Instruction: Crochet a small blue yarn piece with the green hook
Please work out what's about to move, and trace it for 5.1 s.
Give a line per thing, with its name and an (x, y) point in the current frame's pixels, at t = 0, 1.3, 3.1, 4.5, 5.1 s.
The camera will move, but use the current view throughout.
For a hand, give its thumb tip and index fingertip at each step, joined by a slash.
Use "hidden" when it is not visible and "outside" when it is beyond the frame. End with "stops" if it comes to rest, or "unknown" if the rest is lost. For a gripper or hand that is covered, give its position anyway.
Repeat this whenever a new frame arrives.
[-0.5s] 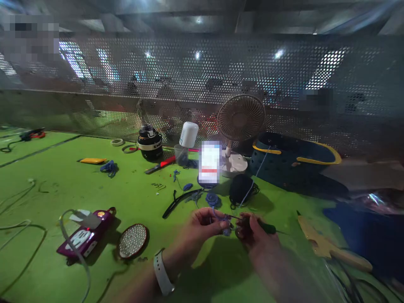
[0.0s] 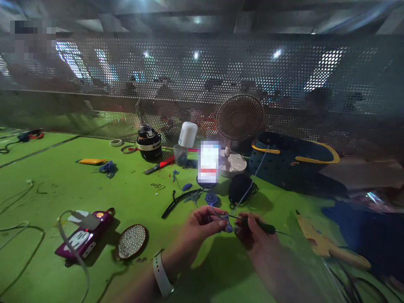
green-handled crochet hook: (258, 225) (258, 222) (267, 240) (260, 229) (259, 242)
left hand: (229, 223)/(225, 216) (227, 216)/(224, 215) (233, 228)/(219, 194) (229, 224)/(206, 191) (230, 221)/(198, 188)
right hand: (247, 216)/(245, 216) (248, 213)/(247, 214) (243, 228)/(244, 226) (242, 219)/(238, 223) (241, 238)/(235, 229)

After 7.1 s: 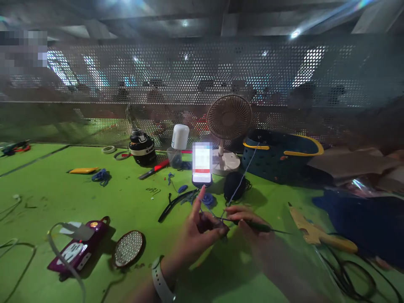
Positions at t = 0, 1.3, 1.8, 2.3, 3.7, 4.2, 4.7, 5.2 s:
green-handled crochet hook: (256, 226) (253, 244) (266, 247) (271, 255) (265, 276) (268, 286) (269, 292) (275, 290)
small blue crocheted yarn piece: (222, 228) (223, 225) (220, 222) (220, 221) (216, 231) (217, 238) (225, 248) (230, 251)
left hand: (228, 230)/(203, 189) (222, 222)/(213, 193) (226, 228)/(214, 192) (226, 229)/(209, 186) (221, 238)/(187, 189) (221, 251)/(201, 194) (221, 242)/(202, 196) (212, 238)/(207, 211)
right hand: (237, 218)/(233, 218) (232, 237)/(223, 232) (237, 229)/(231, 225) (243, 236)/(236, 232) (234, 250)/(228, 245) (235, 266)/(227, 256) (239, 272)/(231, 259) (248, 271)/(239, 262)

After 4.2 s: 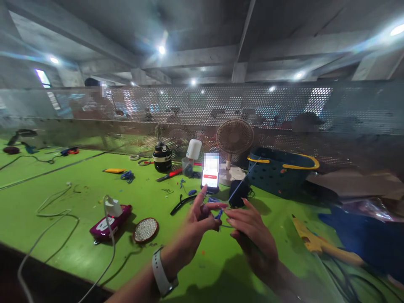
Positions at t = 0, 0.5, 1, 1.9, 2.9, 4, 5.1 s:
green-handled crochet hook: (254, 244) (255, 247) (258, 241) (263, 240) (253, 241) (250, 223) (250, 228)
small blue crocheted yarn piece: (219, 217) (225, 219) (227, 217) (229, 216) (225, 224) (223, 218) (225, 224)
left hand: (221, 221)/(208, 187) (221, 210)/(210, 187) (215, 208)/(212, 193) (222, 210)/(211, 189) (228, 215)/(213, 188) (224, 219)/(216, 194) (226, 224)/(216, 196)
right hand: (231, 232)/(226, 223) (234, 235)/(228, 225) (240, 231)/(233, 223) (242, 227)/(235, 221) (234, 227)/(228, 217) (233, 219)/(228, 215) (232, 219)/(225, 216)

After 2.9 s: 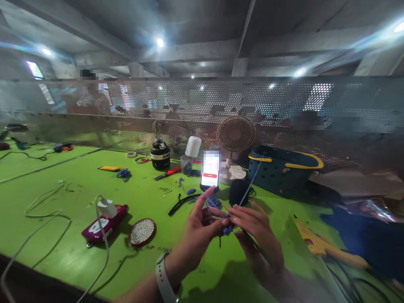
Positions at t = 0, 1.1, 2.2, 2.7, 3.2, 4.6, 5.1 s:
green-handled crochet hook: (258, 247) (253, 226) (253, 231) (255, 235) (253, 236) (254, 221) (256, 221)
small blue crocheted yarn piece: (227, 227) (224, 220) (226, 226) (224, 221) (224, 219) (222, 232) (222, 232)
left hand: (231, 218)/(214, 188) (225, 221)/(217, 194) (227, 227)/(216, 196) (227, 221)/(216, 196) (226, 221)/(217, 198) (223, 235)/(217, 197) (223, 238)/(217, 198)
right hand: (236, 231)/(230, 221) (234, 222)/(230, 217) (234, 222)/(227, 218) (233, 226)/(228, 219) (234, 227)/(227, 221) (242, 220)/(236, 225) (241, 220)/(237, 226)

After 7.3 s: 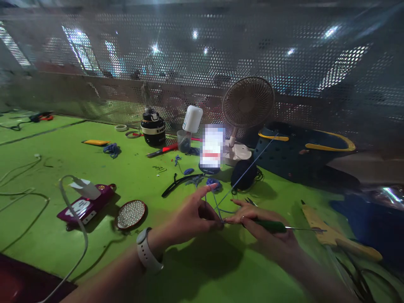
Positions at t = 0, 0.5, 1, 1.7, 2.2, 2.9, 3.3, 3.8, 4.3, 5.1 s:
green-handled crochet hook: (266, 226) (264, 227) (243, 256) (251, 246) (262, 240) (272, 217) (269, 227) (258, 235) (255, 249) (268, 243)
small blue crocheted yarn piece: (222, 222) (222, 222) (218, 215) (227, 215) (225, 216) (222, 214) (227, 213) (225, 214) (227, 222) (228, 223)
left hand: (224, 229)/(218, 187) (224, 228)/(218, 186) (219, 216)/(204, 178) (229, 218)/(208, 180) (226, 219)/(212, 181) (224, 218)/(215, 182) (231, 222)/(218, 181) (230, 215)/(201, 174) (230, 224)/(214, 182) (226, 226)/(219, 187)
right hand: (242, 219)/(233, 225) (240, 222)/(230, 225) (227, 234)/(217, 230) (237, 228)/(226, 220) (242, 230)/(231, 223) (251, 210)/(244, 212) (240, 219)/(234, 213) (236, 226)/(227, 218) (238, 232)/(227, 222) (243, 238)/(232, 225)

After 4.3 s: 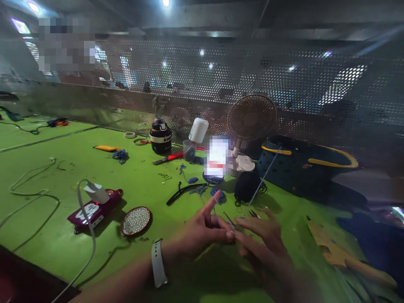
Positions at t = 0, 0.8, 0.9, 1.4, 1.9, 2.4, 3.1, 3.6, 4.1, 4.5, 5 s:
green-handled crochet hook: (260, 263) (273, 256) (278, 249) (285, 238) (287, 239) (288, 241) (288, 247) (280, 231) (277, 254) (281, 237) (281, 243)
small blue crocheted yarn piece: (232, 234) (233, 234) (229, 230) (229, 232) (229, 235) (229, 232) (229, 229) (230, 235) (233, 230) (232, 222) (230, 218)
left hand: (236, 236)/(219, 192) (232, 238)/(223, 198) (230, 233)/(223, 196) (226, 235)/(225, 197) (227, 238)/(229, 199) (229, 237)/(227, 197) (228, 235)/(225, 194) (229, 239)/(228, 196) (240, 240)/(226, 191) (235, 231)/(225, 190) (232, 221)/(223, 186)
right hand: (243, 245)/(233, 234) (249, 251)/(238, 236) (257, 247)/(243, 234) (262, 232)/(253, 231) (263, 233)/(255, 234) (263, 235)/(255, 234) (262, 239)/(251, 235) (260, 226)/(255, 227) (245, 241)/(239, 228) (253, 226)/(246, 218) (253, 231)/(247, 223)

